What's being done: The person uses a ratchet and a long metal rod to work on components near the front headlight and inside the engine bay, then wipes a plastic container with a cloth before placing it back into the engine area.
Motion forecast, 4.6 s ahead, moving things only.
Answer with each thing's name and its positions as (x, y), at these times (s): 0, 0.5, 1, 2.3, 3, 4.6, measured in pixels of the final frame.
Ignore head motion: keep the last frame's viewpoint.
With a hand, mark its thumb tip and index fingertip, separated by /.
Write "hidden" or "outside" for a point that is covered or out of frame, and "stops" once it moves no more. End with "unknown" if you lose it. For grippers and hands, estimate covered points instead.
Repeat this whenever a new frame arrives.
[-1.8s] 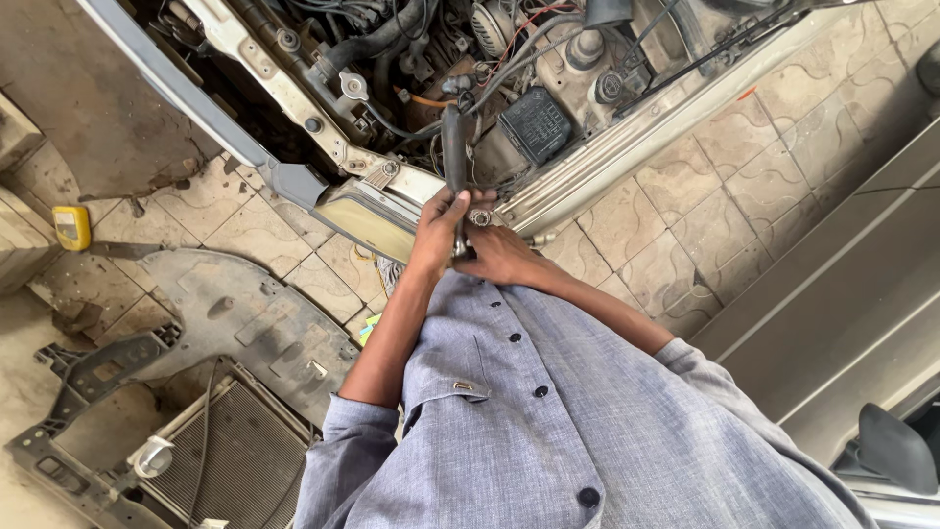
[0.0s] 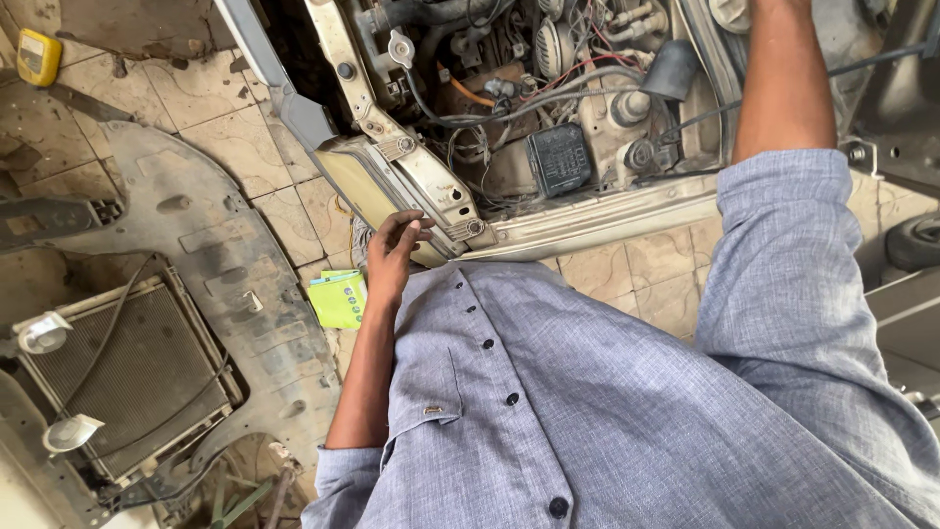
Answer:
left hand: (415, 224)/(421, 215) (421, 220)/(428, 212) (423, 234)/(429, 225) (225, 321)/(221, 319) (60, 267)/(73, 265) outside

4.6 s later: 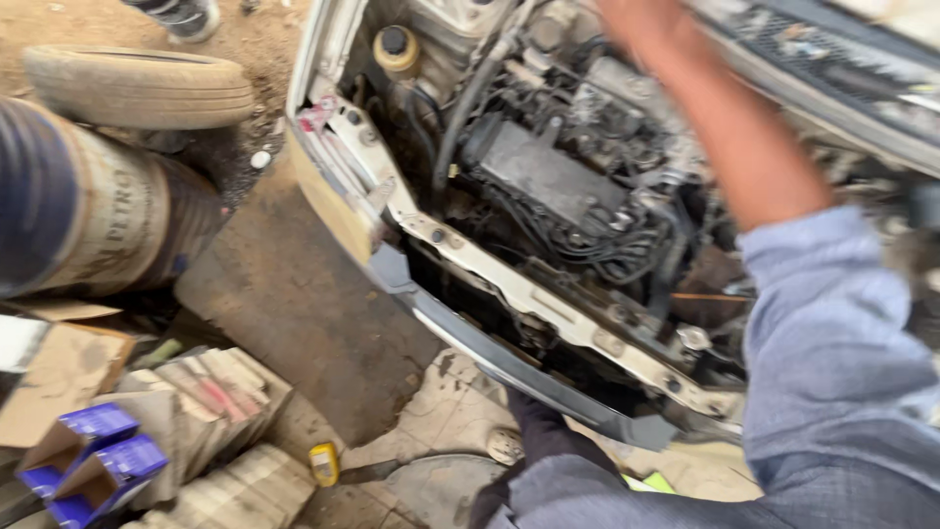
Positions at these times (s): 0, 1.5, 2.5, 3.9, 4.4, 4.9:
left hand: (435, 480)/(432, 481) outside outside outside outside outside
right hand: (628, 4)/outside outside outside outside outside outside

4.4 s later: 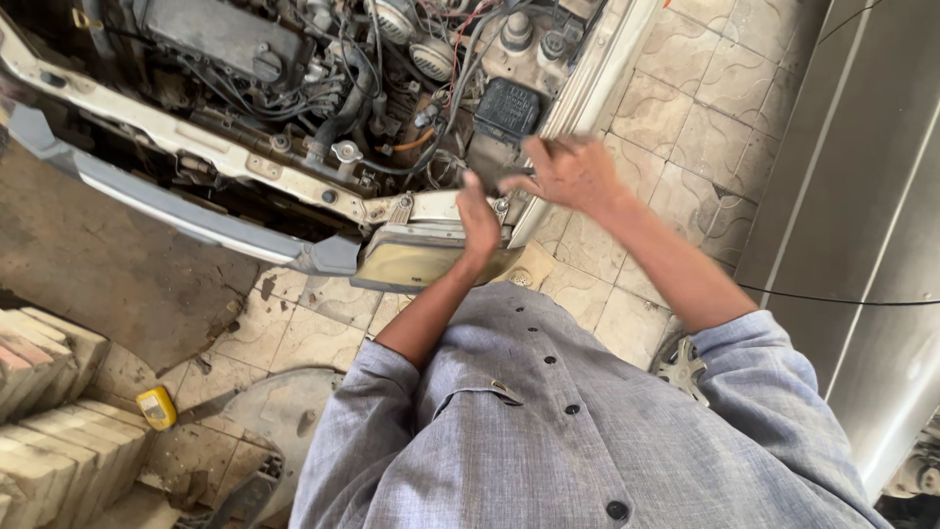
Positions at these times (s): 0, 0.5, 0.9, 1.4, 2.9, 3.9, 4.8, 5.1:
long metal T-handle socket wrench: (507, 173) (512, 166) (502, 171) (499, 166) (497, 177) (486, 173) (476, 167) (489, 171)
left hand: (472, 174)/(504, 182) (525, 189)/(515, 160) (524, 183)/(521, 184) (526, 184)/(525, 166) (512, 180)/(504, 156) (516, 185)/(516, 167) (505, 198)/(504, 182) (456, 165)/(483, 161)
right hand: (505, 187)/(537, 155) (522, 174)/(505, 139) (541, 194)/(526, 184) (524, 194)/(492, 180) (527, 180)/(498, 180) (540, 186)/(509, 178) (469, 197)/(492, 140) (485, 195)/(494, 158)

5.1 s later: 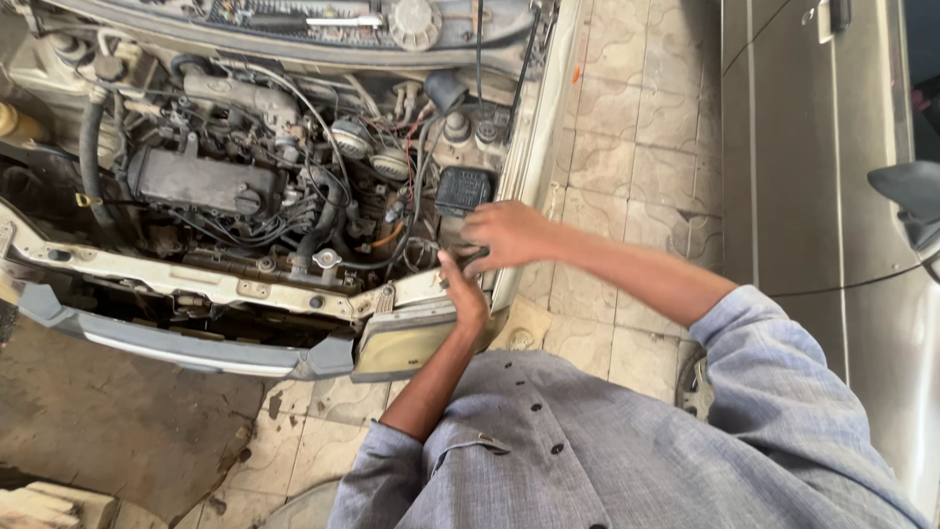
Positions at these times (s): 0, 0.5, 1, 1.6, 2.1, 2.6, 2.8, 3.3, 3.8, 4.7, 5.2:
long metal T-handle socket wrench: (470, 256) (479, 252) (474, 253) (462, 250) (470, 249) (493, 238) (494, 248) (494, 236) (430, 259) (415, 274) (407, 264)
left hand: (441, 257)/(464, 248) (455, 240)/(465, 249) (456, 228)/(462, 236) (440, 213)/(435, 226) (471, 199)/(456, 210) (499, 273)/(499, 260) (499, 273)/(498, 263) (492, 277)/(490, 270) (437, 284)/(432, 280) (435, 285)/(429, 296) (424, 282)/(421, 274)
right hand: (468, 277)/(471, 244) (485, 253)/(519, 250) (492, 271)/(509, 273) (467, 267)/(490, 281) (465, 265)/(479, 282) (495, 262)/(503, 252) (496, 268)/(500, 253) (485, 240)/(462, 227) (431, 276)/(420, 251) (413, 287)/(406, 269) (431, 276)/(399, 271)

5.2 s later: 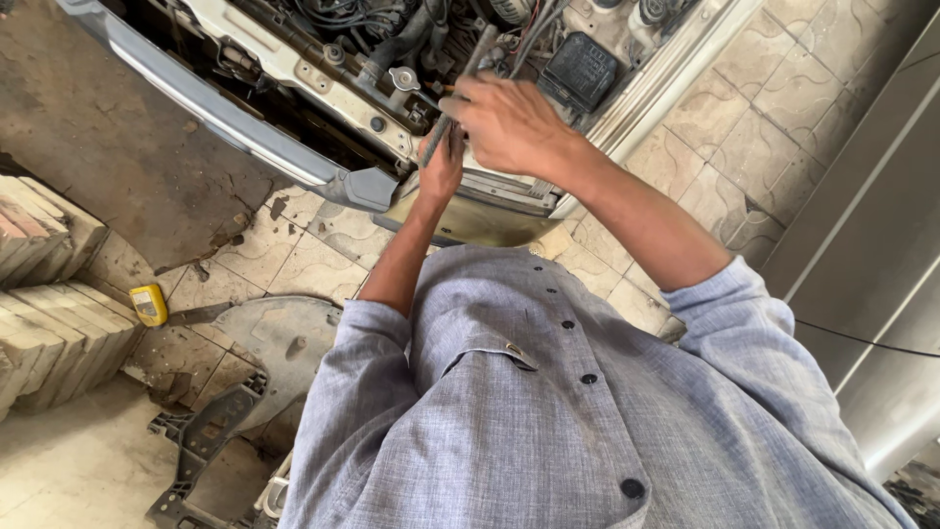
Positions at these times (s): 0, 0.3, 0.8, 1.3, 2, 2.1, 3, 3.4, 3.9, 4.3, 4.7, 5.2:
long metal T-handle socket wrench: (457, 100) (462, 105) (465, 109) (459, 112) (460, 137) (453, 128) (451, 105) (459, 109) (459, 112) (458, 110) (465, 122) (451, 113)
left hand: (462, 130)/(462, 119) (468, 137)/(471, 124) (472, 139)/(474, 133) (465, 138)/(463, 132) (461, 144)/(456, 140) (459, 143)/(454, 141) (484, 142)/(436, 112) (450, 129)/(448, 107) (457, 90)/(468, 84) (465, 115)/(458, 84) (495, 140)/(459, 112) (440, 90)/(427, 70)
right hand: (488, 125)/(452, 103) (466, 108)/(461, 82) (491, 96)/(446, 73) (492, 123)/(441, 109) (487, 118)/(489, 122) (465, 118)/(447, 106) (462, 105)/(442, 101) (480, 124)/(485, 93) (486, 141)/(456, 136) (459, 139)/(451, 101) (456, 80)/(463, 79) (492, 137)/(464, 134)

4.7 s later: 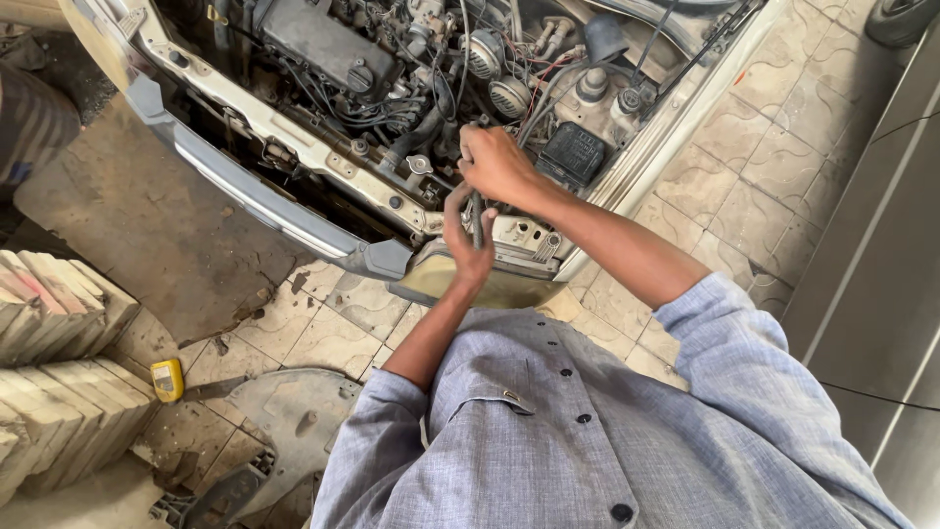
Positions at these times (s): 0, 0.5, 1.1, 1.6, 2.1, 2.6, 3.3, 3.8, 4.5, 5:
long metal T-handle socket wrench: (473, 194) (461, 187) (459, 175) (469, 165) (464, 180) (468, 192) (458, 178) (462, 171) (474, 180) (470, 177)
left hand: (500, 209)/(468, 186) (452, 168)/(441, 152) (478, 181)/(463, 164) (447, 180)/(436, 166) (469, 118)/(474, 121) (474, 170)/(485, 161) (417, 188)/(435, 179) (437, 117)/(464, 115) (476, 123)/(492, 145) (482, 196)/(463, 166)
right hand: (465, 160)/(472, 159) (497, 207)/(472, 204) (462, 167)/(463, 146) (487, 132)/(487, 132) (478, 247)/(468, 239) (452, 231)/(468, 159) (470, 168)/(490, 141) (492, 238)/(473, 212) (471, 245)/(482, 171) (466, 228)/(466, 147)

